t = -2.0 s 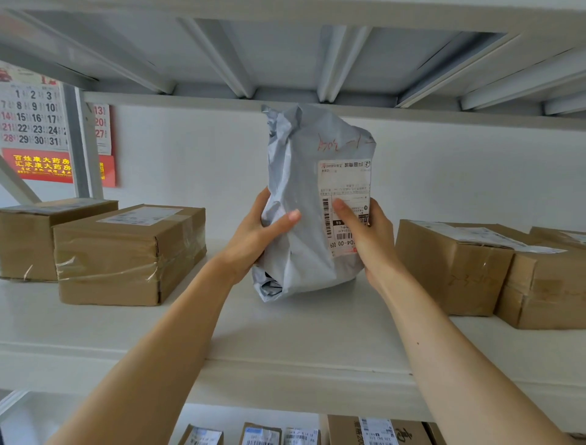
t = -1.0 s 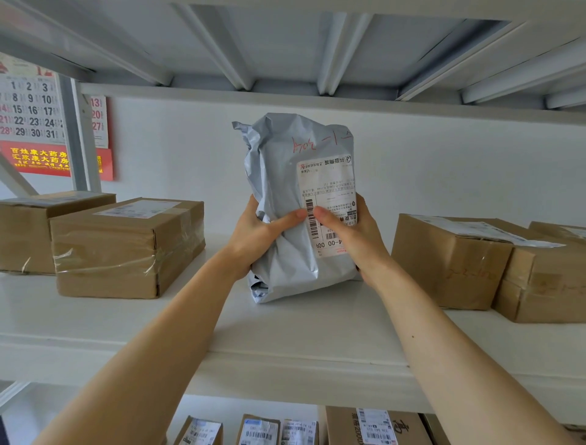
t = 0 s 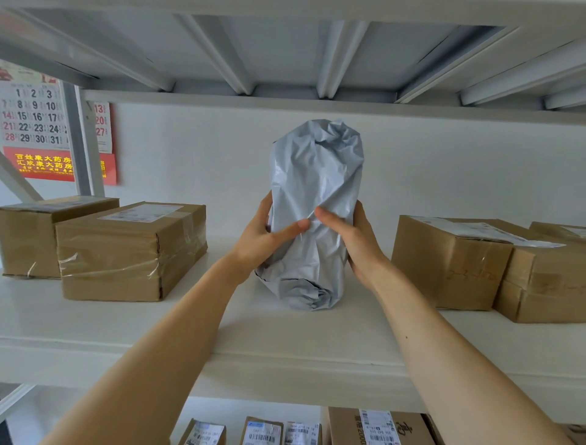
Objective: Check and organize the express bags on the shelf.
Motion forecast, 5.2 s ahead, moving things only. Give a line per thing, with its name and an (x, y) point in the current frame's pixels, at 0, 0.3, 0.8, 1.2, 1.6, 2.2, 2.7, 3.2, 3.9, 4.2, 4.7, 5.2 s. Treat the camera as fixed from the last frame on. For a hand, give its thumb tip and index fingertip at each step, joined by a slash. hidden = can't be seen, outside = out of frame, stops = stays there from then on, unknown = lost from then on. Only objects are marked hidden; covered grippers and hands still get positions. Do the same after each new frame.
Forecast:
grey plastic mailer bag: (311, 216) (311, 217) (311, 211) (305, 205) (317, 204) (309, 216) (312, 215) (300, 194) (321, 190) (317, 193) (323, 210) (319, 215)
left hand: (313, 220)/(289, 188) (314, 226)/(305, 213) (310, 217)/(300, 204) (310, 207)/(281, 203) (285, 200)/(277, 206) (307, 219)/(292, 209) (307, 217)/(288, 192) (298, 192)/(256, 186) (307, 207)/(289, 186) (306, 215)/(296, 194) (278, 197)/(282, 204) (311, 235)/(284, 183)
right hand: (312, 210)/(330, 195) (311, 218)/(321, 206) (311, 216)/(319, 203) (314, 208)/(354, 175) (321, 195)/(347, 173) (321, 221)/(334, 194) (317, 216)/(341, 194) (303, 209)/(335, 180) (323, 206)/(334, 191) (312, 209)/(328, 193) (368, 183)/(384, 169) (370, 176)/(340, 186)

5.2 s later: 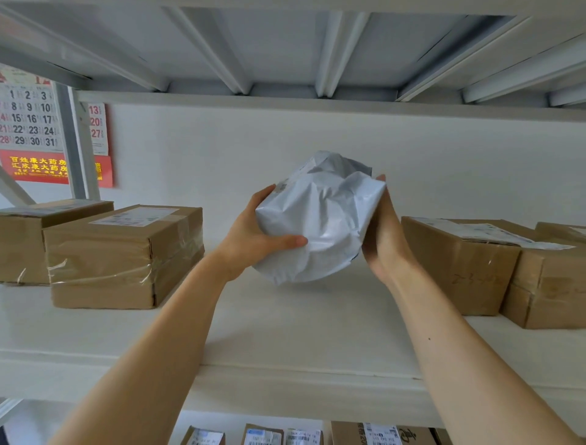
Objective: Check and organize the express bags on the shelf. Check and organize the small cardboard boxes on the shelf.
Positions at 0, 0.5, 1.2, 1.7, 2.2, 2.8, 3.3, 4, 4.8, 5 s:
grey plastic mailer bag: (318, 217) (311, 221) (312, 208) (313, 206) (303, 214) (254, 250) (244, 252) (210, 254) stops
small narrow cardboard box: (461, 264) (461, 264) (461, 264) (461, 264) (461, 264) (461, 264) (461, 264) (461, 264) (450, 260) (423, 225)
left hand: (309, 238)/(281, 185) (305, 231)/(277, 189) (272, 203)/(272, 180) (298, 208)/(275, 189) (277, 207)/(254, 198) (222, 232)/(225, 240) (212, 219)/(217, 194) (418, 170)/(404, 158) (409, 228)/(420, 270) (386, 216)/(406, 246)
right hand: (370, 177)/(340, 187) (306, 235)/(324, 200) (358, 167)/(328, 190) (323, 184)/(351, 179) (306, 197)/(329, 198) (279, 234)/(280, 237) (271, 217)/(275, 223) (440, 173)/(438, 174) (447, 220)/(452, 222) (431, 203)/(420, 194)

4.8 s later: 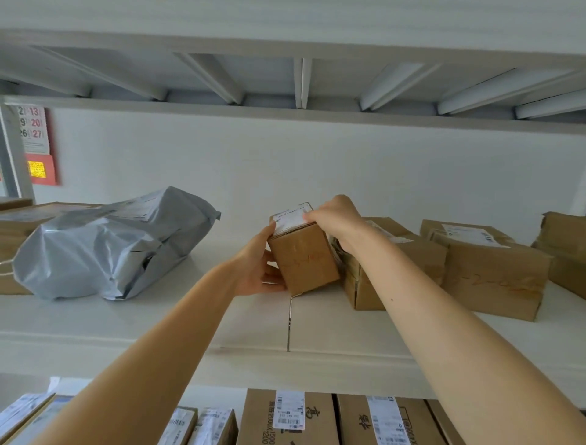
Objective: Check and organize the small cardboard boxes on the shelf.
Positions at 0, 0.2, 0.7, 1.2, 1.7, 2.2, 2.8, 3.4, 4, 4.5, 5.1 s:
small narrow cardboard box: (304, 251) (282, 220) (260, 196) (259, 204) (266, 208) (258, 207) (260, 209) (264, 208) (261, 219) (243, 223) (255, 210)
left hand: (279, 224)/(294, 261) (258, 213)/(285, 240) (249, 223)/(234, 207) (225, 216)/(239, 227) (252, 232)/(243, 224) (229, 219)/(242, 223) (225, 222)/(230, 215) (221, 212)/(237, 212) (225, 198)/(239, 204) (213, 199)/(234, 222) (233, 212)/(235, 205)
right hand: (309, 217)/(312, 218) (292, 201)/(289, 194) (274, 200)/(282, 198) (266, 213)/(296, 210) (288, 213)/(306, 207) (272, 209)/(278, 212) (288, 213)/(298, 200) (299, 207)/(285, 210) (291, 224)/(277, 223) (270, 215)/(280, 248) (284, 206)/(278, 218)

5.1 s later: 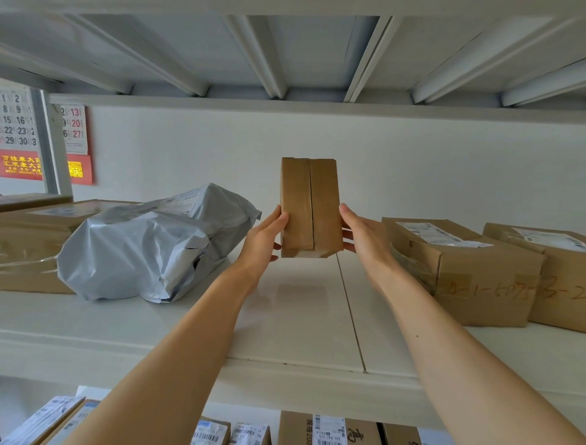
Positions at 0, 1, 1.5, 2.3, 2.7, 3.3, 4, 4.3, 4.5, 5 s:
small narrow cardboard box: (310, 207) (310, 220) (310, 217) (314, 222) (312, 227) (309, 236) (309, 223) (311, 222) (318, 221) (308, 219)
left hand: (283, 210)/(281, 204) (287, 216)/(267, 205) (306, 210)/(284, 192) (293, 196)/(290, 200) (312, 229)/(280, 211) (312, 249)/(289, 202) (305, 204)/(274, 203) (309, 210)/(289, 203) (281, 198)/(292, 190) (282, 195)/(275, 182)
right hand: (340, 205)/(333, 217) (324, 202)/(323, 203) (315, 211)/(329, 201) (330, 211)/(330, 203) (313, 213)/(322, 206) (325, 197)/(320, 210) (317, 205)/(331, 204) (316, 207)/(335, 205) (335, 189)/(337, 202) (329, 187)/(320, 193)

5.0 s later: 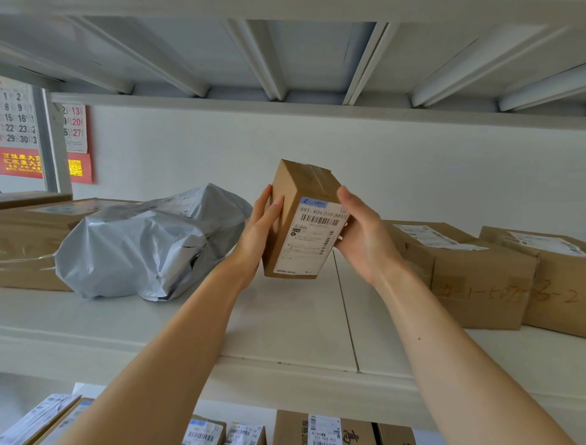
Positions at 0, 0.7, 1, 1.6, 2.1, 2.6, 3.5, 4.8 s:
small narrow cardboard box: (305, 220) (316, 224) (311, 227) (310, 212) (307, 218) (313, 214) (312, 219) (301, 233)
left hand: (280, 196)/(274, 183) (298, 212)/(289, 218) (306, 222)/(305, 233) (294, 215)/(289, 205) (308, 216)/(296, 209) (295, 210)/(266, 200) (301, 213)/(299, 228) (293, 199)/(299, 212)
right hand: (326, 188)/(318, 194) (320, 214)/(336, 202) (314, 219)/(325, 206) (327, 203)/(339, 189) (310, 215)/(325, 201) (335, 206)/(346, 187) (319, 212)/(337, 202) (321, 204)/(299, 234)

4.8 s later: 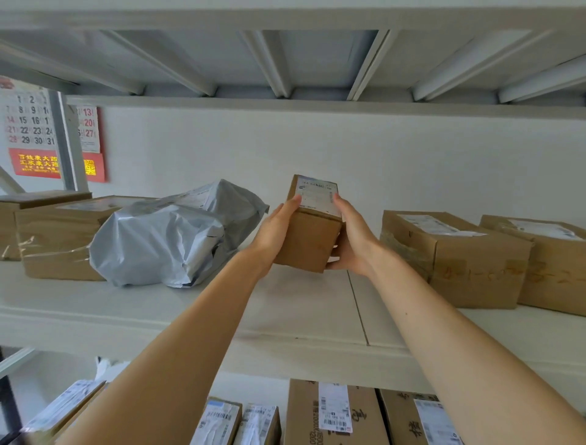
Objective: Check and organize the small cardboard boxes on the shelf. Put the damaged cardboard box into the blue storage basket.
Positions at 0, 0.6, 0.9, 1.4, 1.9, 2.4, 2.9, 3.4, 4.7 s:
small narrow cardboard box: (309, 224) (267, 244) (272, 244) stops
wider taped cardboard box with loose label: (457, 260) (457, 260) (457, 260) (468, 259) (451, 239) (432, 208) (439, 201) (448, 196) (437, 198)
left hand: (303, 192)/(308, 205) (247, 206)/(260, 204) (291, 179)/(287, 159) (429, 219)/(398, 245) (411, 217)/(392, 232) (400, 192)/(356, 204) (370, 211)/(365, 203) (385, 208)/(384, 218) (362, 208)/(360, 222)
right hand: (328, 196)/(307, 225) (289, 214)/(281, 237) (332, 178)/(334, 189) (472, 205)/(460, 204) (468, 223)/(445, 203) (438, 218)/(432, 200) (432, 211)/(431, 196) (448, 203)/(431, 190) (439, 216)/(434, 219)

